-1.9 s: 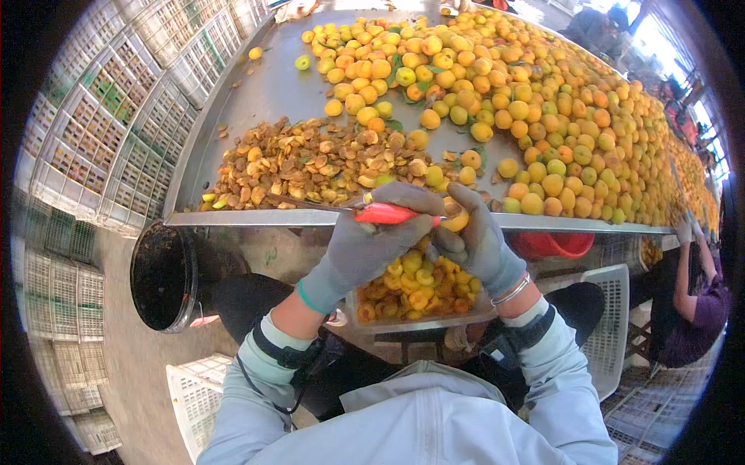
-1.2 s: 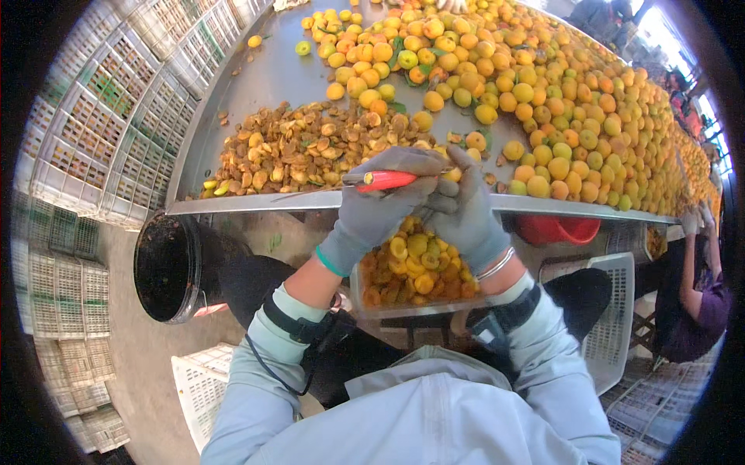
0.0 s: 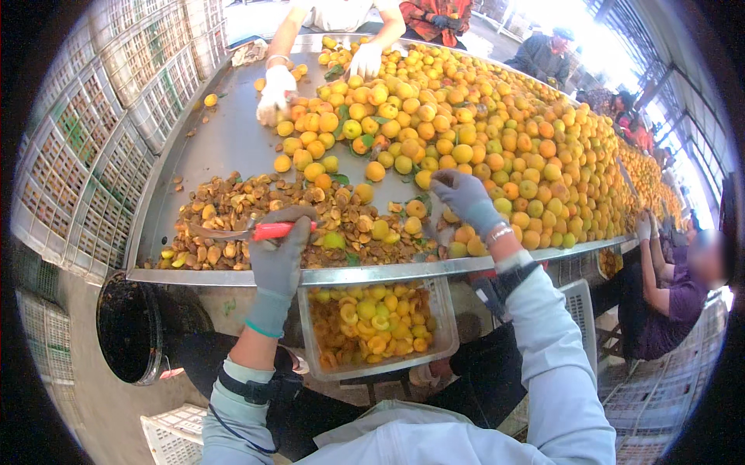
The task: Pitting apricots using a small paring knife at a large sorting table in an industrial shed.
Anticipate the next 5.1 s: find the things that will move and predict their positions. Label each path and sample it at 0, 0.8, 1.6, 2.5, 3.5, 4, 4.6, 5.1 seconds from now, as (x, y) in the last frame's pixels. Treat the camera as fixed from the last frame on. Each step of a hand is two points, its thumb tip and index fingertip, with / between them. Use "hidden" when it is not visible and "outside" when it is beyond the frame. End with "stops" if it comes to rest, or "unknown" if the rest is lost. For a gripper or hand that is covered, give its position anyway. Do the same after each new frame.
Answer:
red-handled curved paring knife: (253, 232) (371, 238) (370, 251) (363, 257) (363, 254) (366, 287) (333, 208) (336, 202)
yellow-orange apricot: (425, 179) (405, 190) (392, 220) (388, 238) (388, 240) (360, 269) (357, 253) (354, 241)
left hand: (303, 223)/(301, 214) (373, 266)/(366, 262) (368, 270)/(355, 266) (367, 276)/(354, 265) (360, 272)/(353, 267) (373, 278)/(367, 249) (344, 225)/(351, 226) (336, 218)/(373, 232)
right hand: (425, 185)/(431, 181) (434, 177)/(396, 173) (408, 213)/(385, 197) (386, 249)/(376, 221) (381, 253)/(396, 220) (378, 243)/(352, 261) (359, 235)/(363, 239) (431, 221)/(394, 224)

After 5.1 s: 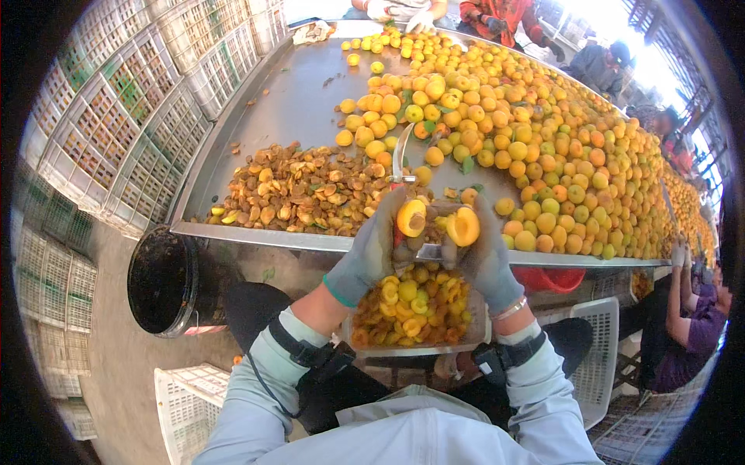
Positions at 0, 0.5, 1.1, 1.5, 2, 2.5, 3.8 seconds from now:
red-handled curved paring knife: (399, 177) (410, 203) (338, 202) (349, 234) (337, 249) (317, 185) (310, 181)
yellow-orange apricot: (411, 217) (421, 251) (439, 232) (437, 244) hidden hidden hidden
left hand: (397, 192)/(430, 210) (417, 233)/(422, 233) (391, 219)/(404, 204) (411, 245)/(418, 231) (398, 250)/(399, 237) (359, 201)/(363, 186) (356, 188)/(362, 183)
right hand: (486, 206)/(451, 206) (441, 257)/(421, 252) (454, 221)/(429, 210) (422, 249)/(425, 219) (410, 207)/(401, 211) (399, 205)/(396, 195) (404, 206)/(401, 190)

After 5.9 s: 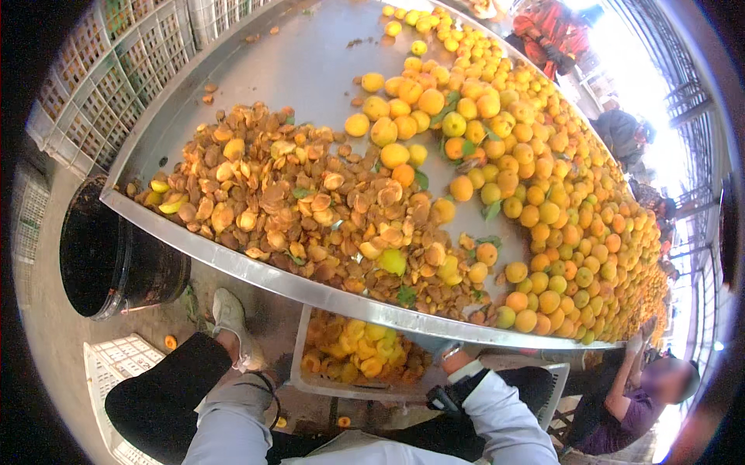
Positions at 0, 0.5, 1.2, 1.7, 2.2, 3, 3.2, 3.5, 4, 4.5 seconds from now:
red-handled curved paring knife: hidden hidden (259, 303) (369, 335) (388, 102) (489, 149) (504, 171) (448, 132) (467, 131) (444, 136)
orange apricot: hidden hidden hidden hidden hidden hidden (529, 284) (553, 273) (561, 265) hidden
left hand: (302, 374)/(301, 369) (290, 376)/(293, 369) (233, 317)/(237, 298) (342, 355)/(344, 323) (386, 136)/(364, 120) (495, 200)/(486, 191) (494, 199)/(487, 184) (434, 135)/(420, 127) (460, 150)/(450, 135) (436, 157)/(420, 155)
right hand: (427, 310)/(414, 299) (369, 335)/(370, 308) (405, 360)/(405, 339) (492, 332)/(477, 313) (515, 314)/(494, 294) (542, 248)/(522, 231) (551, 259)/(524, 239) (571, 256)/(553, 241) (579, 247)/(561, 233) (521, 216)/(519, 200)

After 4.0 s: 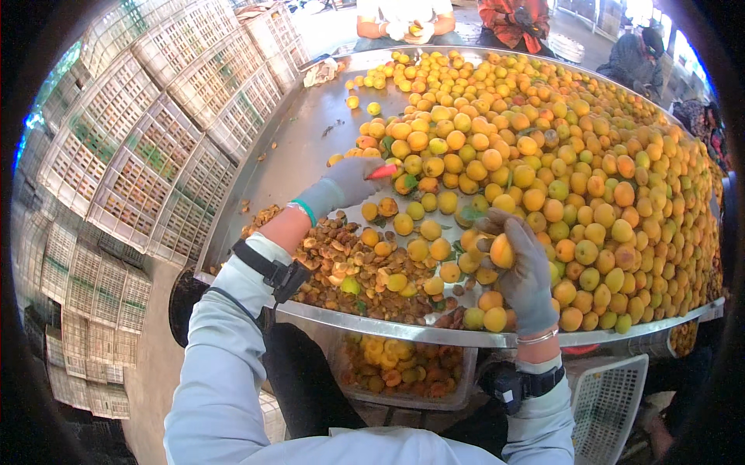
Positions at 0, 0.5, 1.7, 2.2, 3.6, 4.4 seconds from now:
red-handled curved paring knife: (393, 169) (393, 177) (296, 231) (275, 247) (111, 359) (283, 315)
left hand: (389, 187)/(385, 177) (389, 197)/(383, 199) (299, 249)/(307, 246) (280, 265)/(288, 263) (120, 355)/(124, 342) (288, 341)/(304, 332)
right hand: (516, 224)/(493, 217) (457, 218)/(457, 203) (454, 197)/(440, 180) (434, 192)/(441, 177) (201, 300)/(186, 267) (454, 235)/(464, 214)

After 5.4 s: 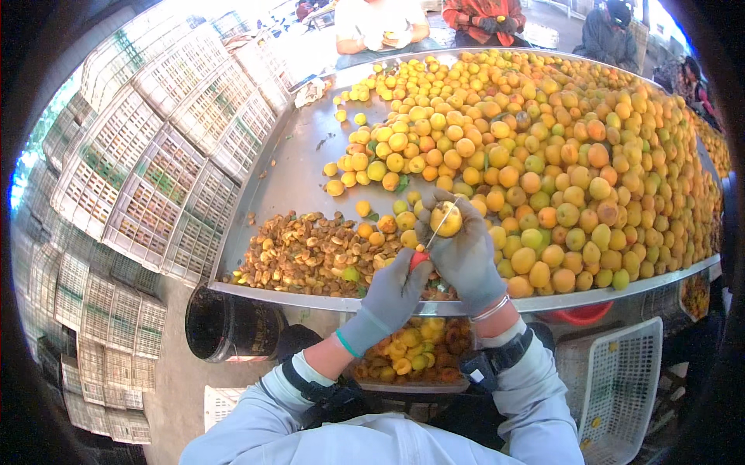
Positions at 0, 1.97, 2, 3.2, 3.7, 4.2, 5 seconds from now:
red-handled curved paring knife: (425, 250) (399, 249) (400, 248) (401, 211) (413, 268) (385, 201) (334, 274)
yellow apricot: (446, 219) (423, 229) (424, 229) (423, 244) (446, 233) (470, 222) (433, 263)
left hand: (427, 268)/(419, 267) (400, 266)/(393, 264) (400, 264)/(393, 262) (409, 226)/(415, 230) (426, 269)/(416, 247) (391, 212)/(420, 226) (396, 284)/(405, 265)
right hand: (430, 218)/(433, 199) (411, 246)/(424, 215) (411, 245)/(424, 212) (421, 228)/(415, 207) (413, 239)/(400, 226) (486, 201)/(454, 202) (442, 242)/(421, 246)

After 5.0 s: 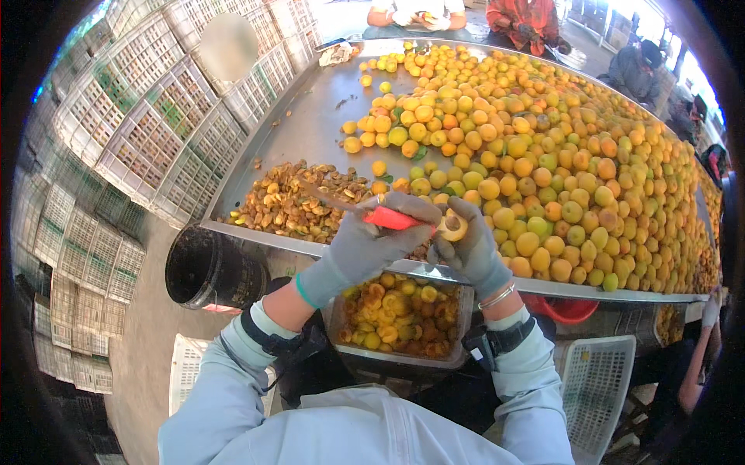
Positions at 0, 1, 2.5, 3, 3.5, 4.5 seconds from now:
red-handled curved paring knife: (363, 213) (347, 202) (432, 217) (437, 221) (434, 220) (424, 219)
yellow apricot: (452, 226) (427, 218) hidden hidden hidden hidden
yellow apricot: hidden hidden (472, 202) (462, 201) (455, 201) (445, 204)
left hand: (425, 232)/(436, 216) (406, 207)/(411, 198) (431, 236)/(431, 243) (436, 237)/(435, 242) (434, 236)/(425, 235) (420, 236)/(409, 227)
right hand: (465, 206)/(441, 208) (438, 198)/(413, 201) (450, 200)/(459, 176) (506, 171)/(455, 177) (498, 169)/(447, 174) (436, 214)/(443, 186)

